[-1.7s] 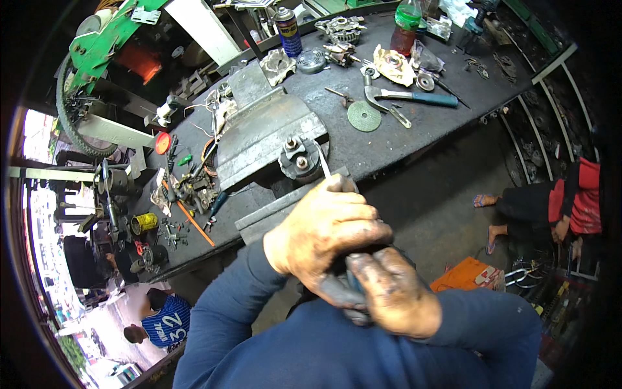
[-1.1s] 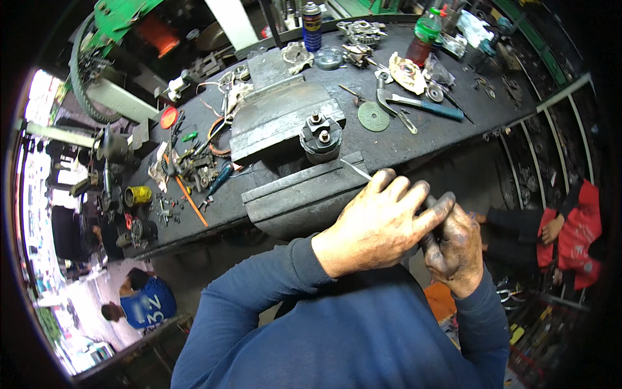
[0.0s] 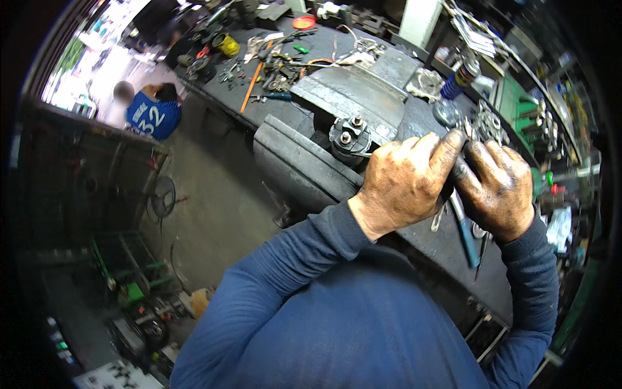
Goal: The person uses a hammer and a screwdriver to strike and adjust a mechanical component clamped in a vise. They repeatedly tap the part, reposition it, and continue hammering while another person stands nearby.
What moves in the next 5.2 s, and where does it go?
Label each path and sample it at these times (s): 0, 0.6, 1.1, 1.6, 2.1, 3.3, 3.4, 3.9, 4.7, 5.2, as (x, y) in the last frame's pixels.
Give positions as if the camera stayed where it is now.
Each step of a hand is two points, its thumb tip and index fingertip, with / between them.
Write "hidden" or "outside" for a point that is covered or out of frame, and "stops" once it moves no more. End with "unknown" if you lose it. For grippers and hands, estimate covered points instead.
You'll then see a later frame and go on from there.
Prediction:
left hand: (441, 175)/(453, 131) (435, 150)/(442, 116) (429, 127)/(428, 95) (441, 143)/(437, 113) (441, 133)/(437, 100) (432, 134)/(424, 102) (436, 140)/(427, 108) (432, 132)/(426, 93) (448, 151)/(446, 107) (443, 139)/(432, 95)
right hand: (462, 184)/(458, 164) (454, 161)/(448, 149) (444, 122)/(430, 111) (455, 142)/(443, 128) (455, 129)/(440, 113) (441, 124)/(428, 110) (443, 133)/(431, 118) (441, 111)/(423, 100) (463, 136)/(450, 125) (453, 115)/(438, 108)

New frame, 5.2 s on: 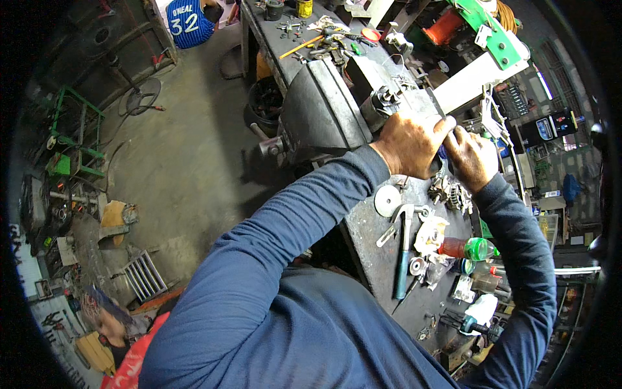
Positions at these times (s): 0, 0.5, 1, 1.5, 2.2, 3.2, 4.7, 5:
teal-handled flat screwdriver: hidden hidden hidden hidden hidden hidden (448, 193) (392, 238)
left hand: (438, 158)/(448, 123) (430, 174)/(444, 150) (430, 174)/(449, 144) (427, 172)/(450, 137) (426, 179)/(449, 143) (425, 176)/(450, 142) (363, 231)/(378, 214) (226, 288)/(223, 288)
right hand: (452, 149)/(445, 136) (436, 179)/(440, 170) (447, 173)/(444, 155) (451, 165)/(445, 151) (444, 170)/(439, 156) (449, 172)/(444, 154) (443, 212)/(446, 205) (386, 247)/(388, 246)

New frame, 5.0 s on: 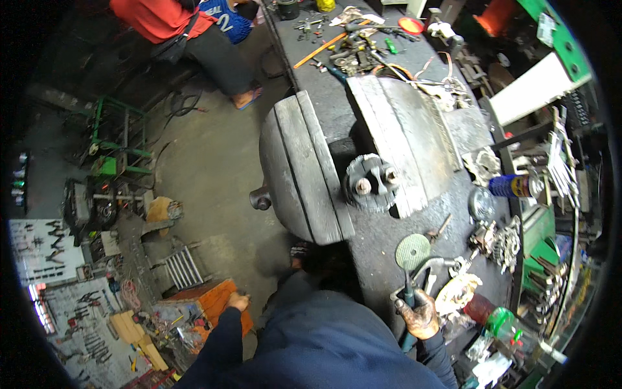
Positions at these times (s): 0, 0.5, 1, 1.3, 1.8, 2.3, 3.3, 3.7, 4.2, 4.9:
teal-handled flat screwdriver: (408, 292) (378, 272) (388, 267) (402, 279) (442, 236) (447, 242) (465, 215) hidden hidden hidden
left hand: (250, 296)/(248, 295) (272, 281)/(267, 274) (267, 291)/(260, 287) (298, 273)/(297, 256) (321, 183)/(306, 153) (319, 180)/(312, 151) (471, 228)/(480, 193) (461, 223)/(481, 188) (461, 231)/(481, 201) (462, 211)/(488, 181)
right hand: (397, 302)/(402, 300) (378, 282)/(379, 273) (387, 279)/(395, 273) (401, 294)/(410, 283) (449, 268)/(458, 245) (461, 277)/(469, 249) (478, 238)/(474, 222) (479, 238)/(474, 223) (471, 240)/(470, 227) (479, 226)/(476, 208)

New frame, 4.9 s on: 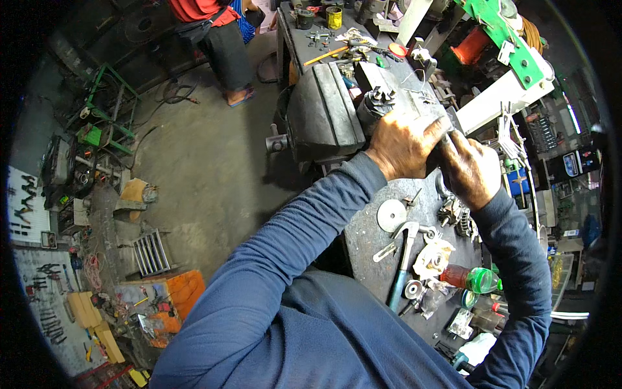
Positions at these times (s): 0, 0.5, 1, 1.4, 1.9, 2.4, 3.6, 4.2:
left hand: (431, 149)/(445, 119) (431, 143)/(440, 113) (435, 148)/(445, 114) (434, 138)/(435, 99) (432, 144)/(442, 107) (429, 131)/(433, 93) (430, 137)/(435, 97) (435, 140)/(442, 98)
right hand: (445, 160)/(441, 142) (448, 152)/(442, 138) (447, 152)/(444, 141) (443, 130)/(437, 118) (445, 143)/(441, 132) (438, 121)/(432, 105) (438, 126)/(438, 117) (448, 135)/(445, 127)

